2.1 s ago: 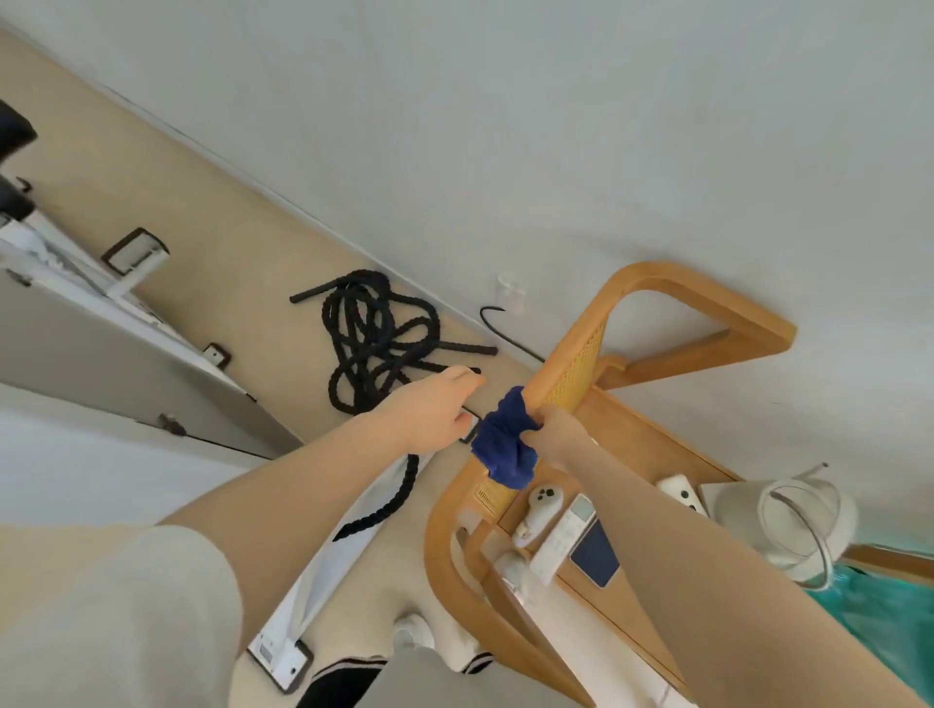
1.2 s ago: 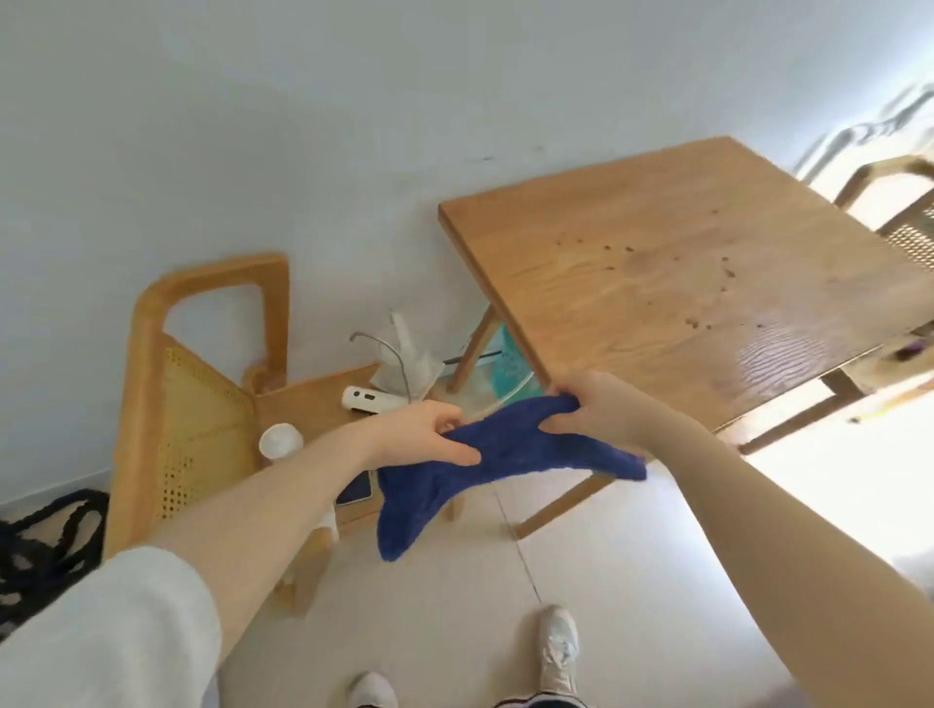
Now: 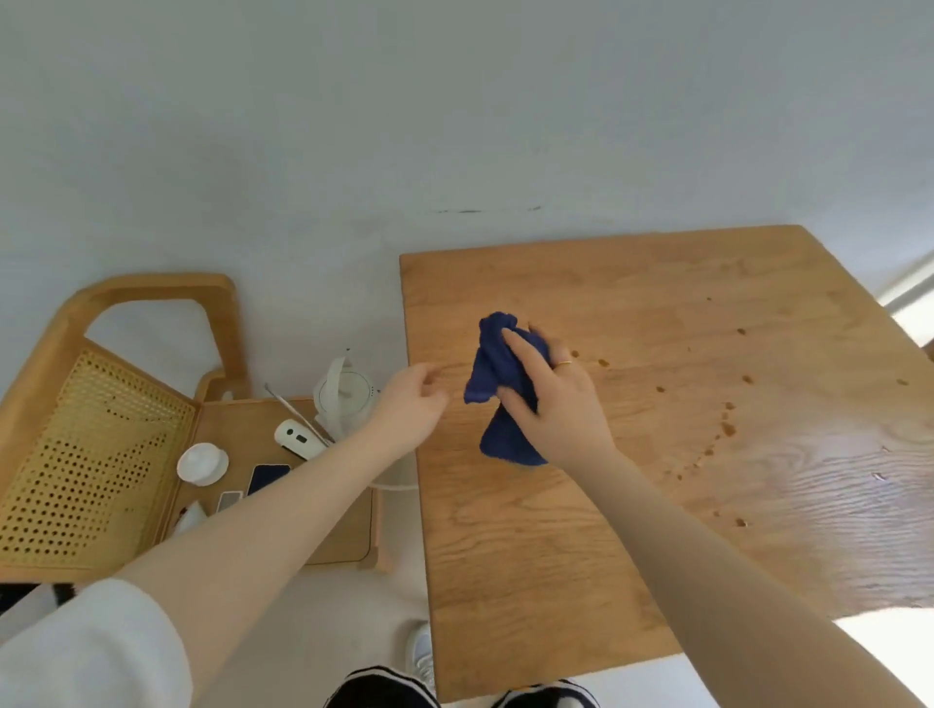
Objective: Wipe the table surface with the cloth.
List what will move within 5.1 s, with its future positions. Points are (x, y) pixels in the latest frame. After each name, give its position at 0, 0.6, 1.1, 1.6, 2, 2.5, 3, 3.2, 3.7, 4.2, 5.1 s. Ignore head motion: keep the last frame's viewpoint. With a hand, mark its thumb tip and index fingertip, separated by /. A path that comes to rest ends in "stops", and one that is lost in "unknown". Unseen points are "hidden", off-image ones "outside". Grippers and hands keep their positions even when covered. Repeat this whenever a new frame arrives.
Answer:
dark blue cloth: (508, 382) (453, 355) (456, 313) (449, 271) (455, 281) (474, 306) (494, 304) (497, 276) (518, 295) (523, 302) (537, 260)
left hand: (445, 384)/(441, 358) (460, 392)/(400, 330) (458, 396)/(414, 308) (456, 398)/(414, 307) (457, 399)/(417, 306) (457, 398)/(418, 307) (459, 397)/(425, 305) (467, 388)/(453, 303) (524, 366)/(464, 303) (523, 370)/(470, 304) (523, 367)/(473, 302)
right hand: (500, 383)/(511, 323) (425, 379)/(406, 346) (427, 334)/(418, 300) (419, 279)/(416, 254) (430, 296)/(423, 269) (442, 319)/(451, 315) (465, 316)/(449, 295) (466, 289)/(455, 267) (495, 313)/(477, 294) (504, 330)/(481, 308) (505, 264)/(504, 245)

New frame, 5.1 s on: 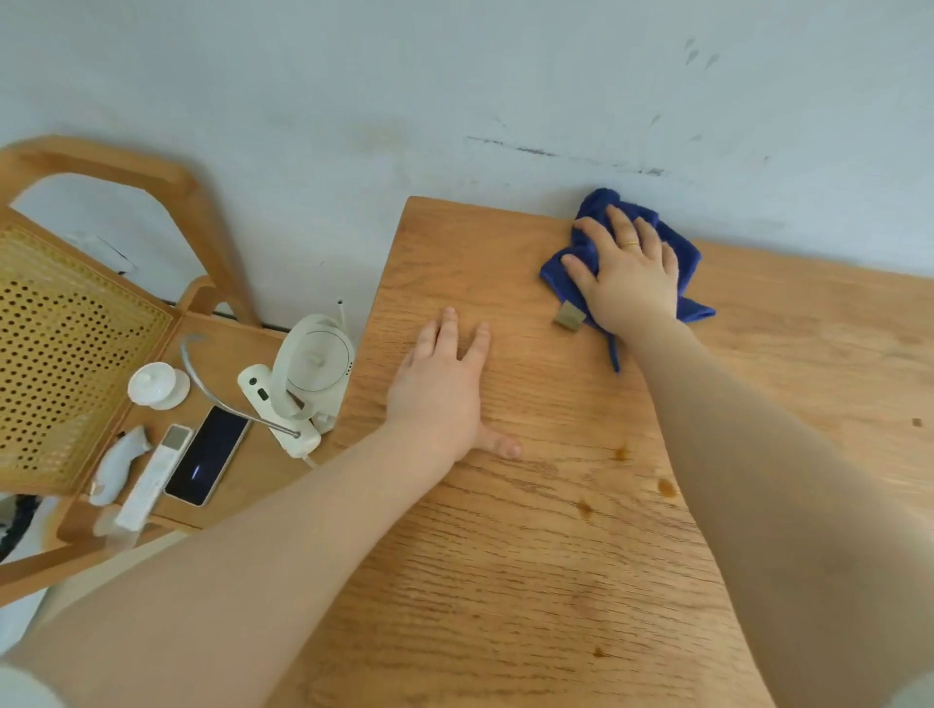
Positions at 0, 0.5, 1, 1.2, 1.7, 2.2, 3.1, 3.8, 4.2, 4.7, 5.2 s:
dark blue cloth: (622, 260) (646, 282) (677, 333) (695, 271) (758, 284) (760, 332) (784, 308) (809, 379) (846, 296) (889, 329) (922, 390)
left hand: (526, 448)/(487, 309) (525, 452)/(487, 311) (525, 447)/(500, 308) (556, 454)/(577, 344) (737, 450)/(654, 320) (727, 453)/(637, 318) (729, 454)/(635, 322) (728, 450)/(637, 321) (768, 460)/(724, 334) (888, 523)/(789, 368) (876, 528)/(793, 366)
right hand: (566, 254)/(578, 220) (590, 284)/(595, 247) (640, 346)/(617, 309) (644, 273)/(640, 237) (706, 287)/(700, 248) (720, 349)/(688, 308) (724, 302)/(733, 266) (754, 399)/(733, 345) (791, 302)/(784, 261) (842, 334)/(821, 296) (893, 414)/(833, 359)

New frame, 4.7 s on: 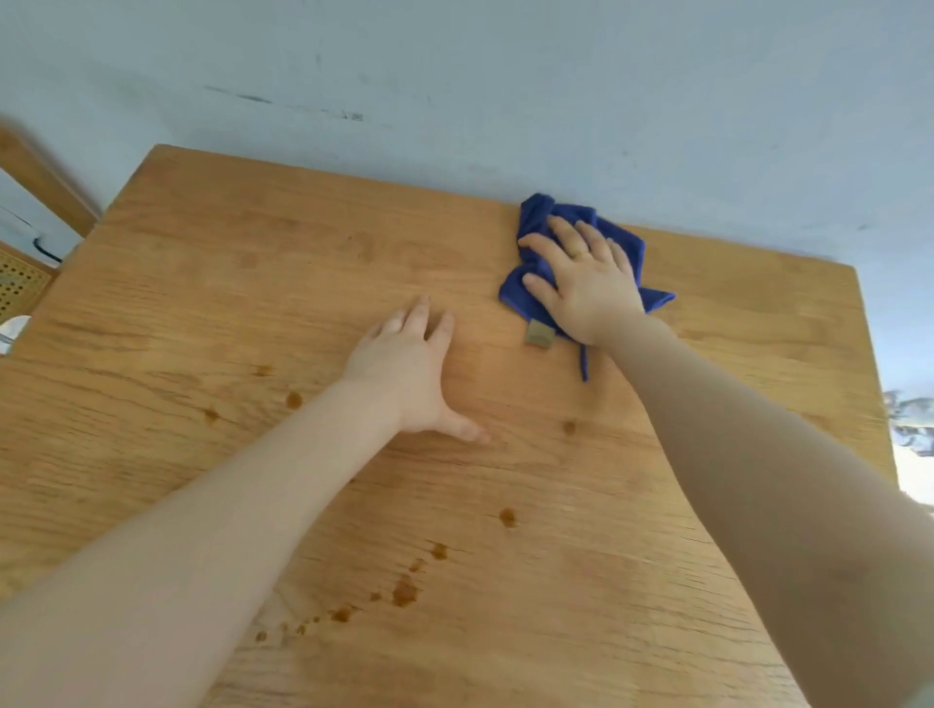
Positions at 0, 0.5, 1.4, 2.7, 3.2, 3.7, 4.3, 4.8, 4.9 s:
dark blue cloth: (575, 269) (570, 321) (602, 278) (650, 354) (739, 334) (802, 323) (844, 370) (838, 403) (833, 442)
left hand: (491, 437)/(451, 299) (490, 443)/(450, 297) (490, 445)/(453, 300) (489, 430)/(511, 319) (684, 433)/(628, 324) (709, 491)/(659, 336) (706, 493)/(661, 336) stops
right hand: (524, 272)/(524, 239) (524, 340)/(516, 296) (543, 269)/(572, 233) (591, 366)/(592, 324) (682, 336)/(680, 302) (738, 325)/(736, 289) (816, 379)/(801, 307) (820, 427)/(772, 356) (782, 462)/(754, 408)

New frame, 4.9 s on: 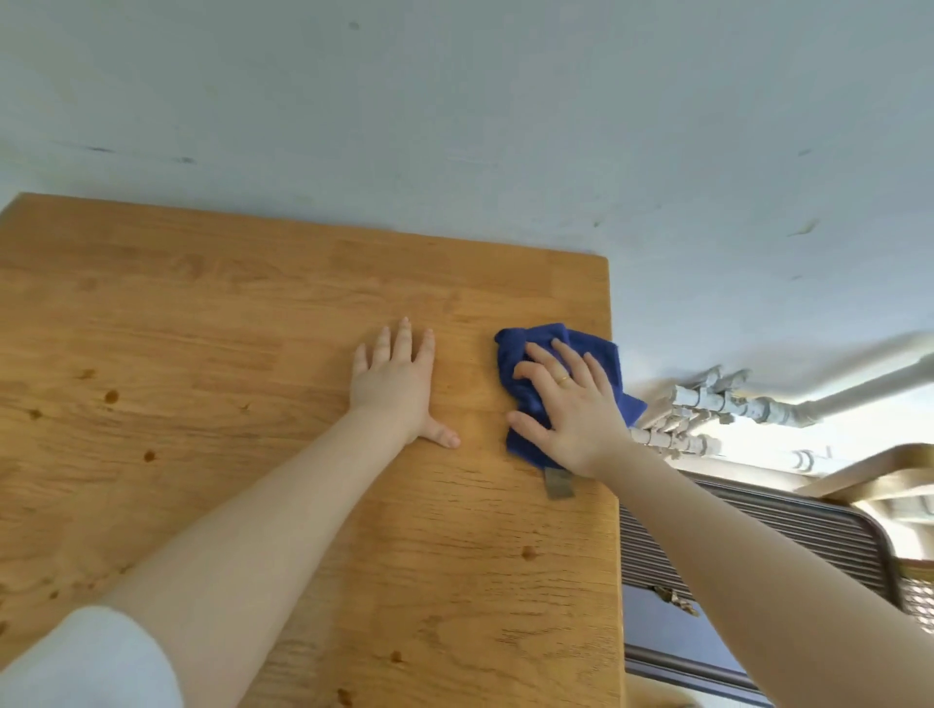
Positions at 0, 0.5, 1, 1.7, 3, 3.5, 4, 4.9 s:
dark blue cloth: (560, 394) (566, 451) (548, 495) (516, 514) (442, 392) (394, 389) (365, 417) (329, 447)
left hand: (462, 442)/(428, 320) (463, 438)/(420, 332) (409, 590)/(396, 438) (406, 597)/(398, 442) (248, 585)/(237, 417) (255, 574)/(240, 411) (252, 575)/(234, 412) (260, 565)/(164, 428)
right hand: (511, 412)/(515, 375) (529, 471)/(531, 453) (500, 522)/(496, 474) (479, 548)/(462, 497) (393, 400)/(402, 353) (345, 403)/(357, 360) (313, 435)/(325, 397) (276, 492)/(275, 441)

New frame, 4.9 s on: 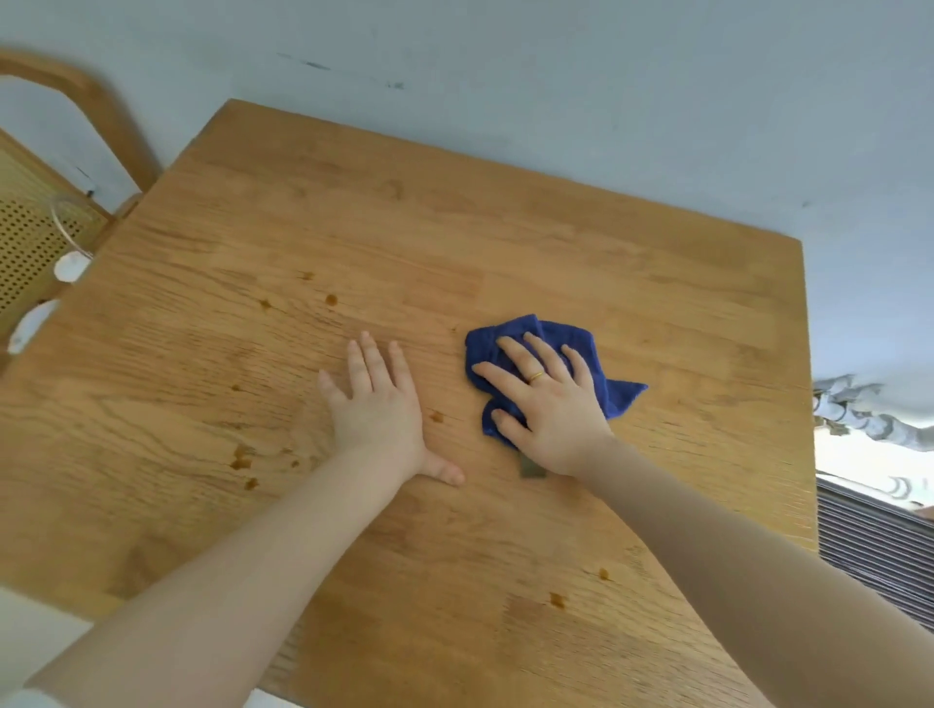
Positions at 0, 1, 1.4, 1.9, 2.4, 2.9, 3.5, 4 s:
dark blue cloth: (540, 378) (437, 373) (445, 315) (442, 303) (402, 283) (364, 259) (337, 269) (292, 272)
left hand: (470, 473)/(390, 335) (363, 425)/(319, 330) (306, 408)/(278, 286) (308, 405)/(248, 280) (309, 405)/(250, 281) (307, 403)/(248, 280) (280, 377)/(227, 266) (143, 368)/(135, 254)
right hand: (494, 409)/(478, 365) (388, 399)/(378, 372) (396, 318)/(391, 288) (394, 301)/(396, 272) (354, 285)/(354, 258) (318, 272)/(308, 247) (283, 279)/(279, 247) (240, 280)/(243, 250)

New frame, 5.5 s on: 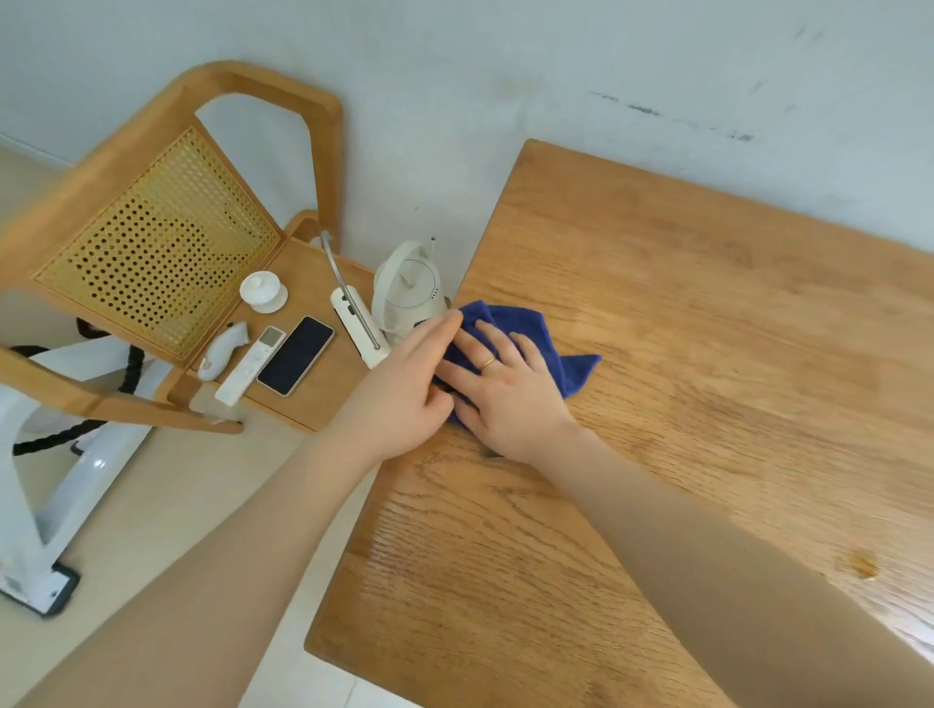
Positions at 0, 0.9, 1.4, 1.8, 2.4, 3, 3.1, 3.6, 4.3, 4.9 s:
dark blue cloth: (505, 361) (642, 353) (563, 378) (494, 410) (635, 436) (642, 426) (636, 468) (691, 467) (742, 584) (770, 593)
left hand: (442, 379)/(462, 301) (519, 483)/(489, 339) (458, 480)/(438, 356) (368, 430)/(402, 376) (481, 551)/(505, 404) (481, 553)/(507, 403) (480, 553)/(507, 402) (583, 603)/(591, 444) (668, 640)/(636, 468) (681, 627)/(679, 456)
right hand: (454, 397)/(439, 371) (586, 359)/(579, 326) (500, 374)/(501, 334) (439, 421)/(443, 383) (576, 415)/(587, 374) (574, 420)/(581, 378) (567, 474)/(571, 428) (627, 471)/(622, 423) (683, 618)/(666, 555) (703, 613)/(692, 555)

